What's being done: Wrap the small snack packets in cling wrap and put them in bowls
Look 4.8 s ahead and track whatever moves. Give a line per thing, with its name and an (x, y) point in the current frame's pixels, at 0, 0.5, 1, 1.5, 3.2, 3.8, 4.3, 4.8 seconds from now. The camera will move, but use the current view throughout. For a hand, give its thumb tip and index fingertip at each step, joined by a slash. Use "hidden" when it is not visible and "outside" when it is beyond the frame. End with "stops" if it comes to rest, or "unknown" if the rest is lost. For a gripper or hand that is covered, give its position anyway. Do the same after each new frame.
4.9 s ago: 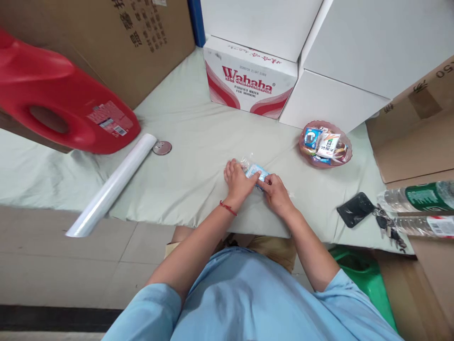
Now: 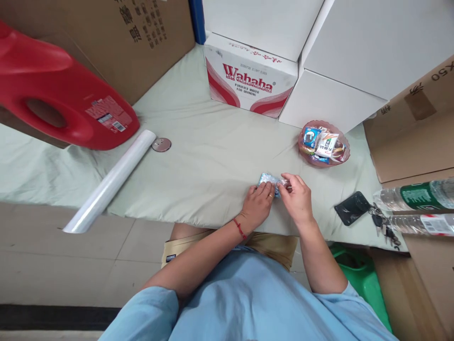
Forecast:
white roll of cling wrap: (112, 182) (112, 182) (112, 182) (112, 182) (112, 182) (112, 182) (121, 172) (125, 177)
left hand: (270, 197)/(275, 187) (260, 195)/(269, 185) (268, 205)/(276, 188) (270, 201)/(271, 188) (202, 202)/(207, 196) (201, 205)/(208, 199) (90, 200)/(77, 197) (125, 197)/(117, 210)
right hand: (278, 183)/(278, 176) (273, 188)/(273, 166) (304, 187)/(304, 171) (276, 195)/(273, 185) unknown

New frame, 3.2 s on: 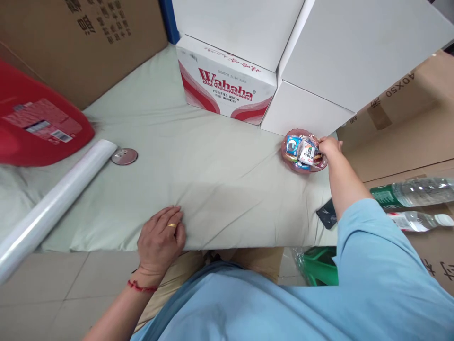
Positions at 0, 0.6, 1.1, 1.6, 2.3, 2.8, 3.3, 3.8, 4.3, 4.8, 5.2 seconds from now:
white roll of cling wrap: (54, 204) (54, 204) (67, 194) (73, 201) (202, 209) (212, 225) (220, 212) (219, 222) (227, 218) (227, 221) (228, 226)
left hand: (179, 221)/(185, 214) (177, 225)/(186, 217) (14, 238)/outside (70, 228)/(59, 245) (199, 246)/(192, 240) (203, 254)/(210, 257) (214, 253)/(204, 257) (208, 257)/(208, 264) (213, 259)/(207, 259) (210, 265)/(205, 268) (208, 268)/(205, 266)

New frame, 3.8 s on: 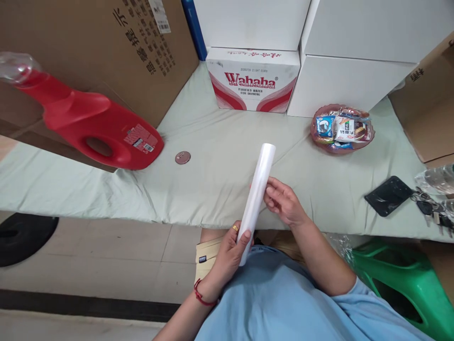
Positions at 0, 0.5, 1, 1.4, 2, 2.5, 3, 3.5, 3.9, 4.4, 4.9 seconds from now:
white roll of cling wrap: (255, 202) (262, 199) (263, 202) (263, 207) (264, 209) (259, 218) (257, 227) (259, 219) (254, 221) stops
left hand: (250, 229)/(251, 237) (254, 233)/(249, 234) (252, 237)/(248, 241) (251, 239)/(248, 240) (252, 241)/(249, 246) (244, 247)/(246, 254) (242, 252)/(243, 261) (247, 250)/(243, 256) (238, 254)/(234, 263) (241, 251)/(240, 254) (234, 255)/(232, 259)
right hand: (268, 188)/(258, 185) (270, 181)/(260, 190) (276, 181)/(265, 191) (281, 183)/(267, 191) (282, 178)/(277, 191) (290, 179)/(274, 187) (280, 185)/(271, 193) (277, 182)/(273, 180) (279, 189)/(269, 181) (277, 180)/(269, 182) (280, 187)/(266, 179)

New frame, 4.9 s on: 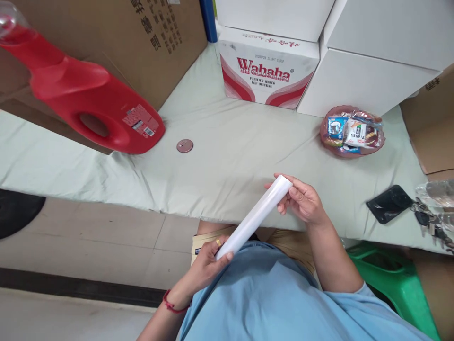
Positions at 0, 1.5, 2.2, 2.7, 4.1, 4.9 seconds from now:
white roll of cling wrap: (254, 219) (253, 211) (252, 208) (251, 209) (246, 213) (258, 177)
left hand: (234, 251)/(231, 254) (238, 240)/(235, 235) (235, 228)/(238, 243) (234, 234)/(243, 240) (235, 215)/(255, 218) (264, 180)/(260, 175)
right hand: (290, 187)/(274, 177) (281, 182)/(284, 184) (292, 177)/(280, 185) (270, 191)/(275, 198) (251, 196)/(252, 205) (293, 163)/(290, 173)

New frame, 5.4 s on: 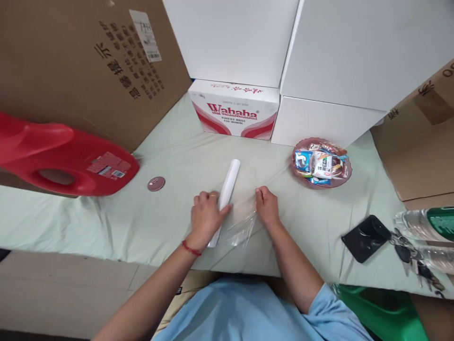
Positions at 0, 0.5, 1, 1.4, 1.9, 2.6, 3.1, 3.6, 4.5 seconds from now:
white roll of cling wrap: (224, 200) (227, 203) (227, 203) (227, 203) (227, 203) (223, 200) (213, 199) (207, 198) (209, 189)
left hand: (227, 204)/(217, 196) (186, 217)/(183, 205) (186, 218)/(184, 206) (183, 220)/(187, 208) (179, 222)/(176, 211) (223, 196)/(214, 186) (218, 193)/(213, 193) (208, 196)/(206, 188) (208, 183)/(208, 187)
right hand: (256, 188)/(255, 197) (258, 189)/(256, 197) (259, 189)/(258, 197) (259, 189)/(259, 196) (259, 188)/(261, 198) (258, 187)/(260, 196) (259, 189)/(260, 198) (258, 188)/(260, 198) (267, 173)/(271, 179)

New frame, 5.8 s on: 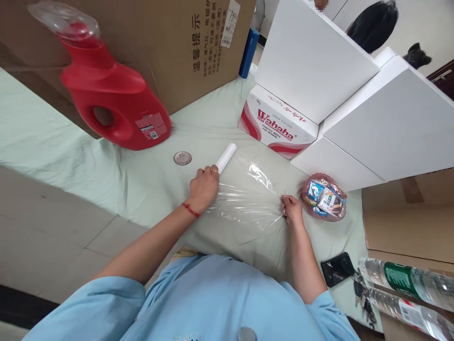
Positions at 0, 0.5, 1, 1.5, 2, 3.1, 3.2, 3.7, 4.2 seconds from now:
left hand: (216, 174)/(214, 169) (214, 175)/(214, 166) (238, 202)/(240, 191) (237, 201)/(239, 192) (237, 203)/(239, 191) (224, 186)/(227, 172) (219, 184)/(222, 170) (216, 149)/(214, 140) (218, 125)/(221, 126)
right hand: (282, 193)/(282, 199) (282, 194)/(283, 200) (290, 199)/(282, 203) (280, 223)/(279, 221) (289, 213)/(291, 218) (279, 203)/(279, 193) (279, 204)/(279, 194) (298, 224)/(299, 216) (298, 227)/(297, 223)

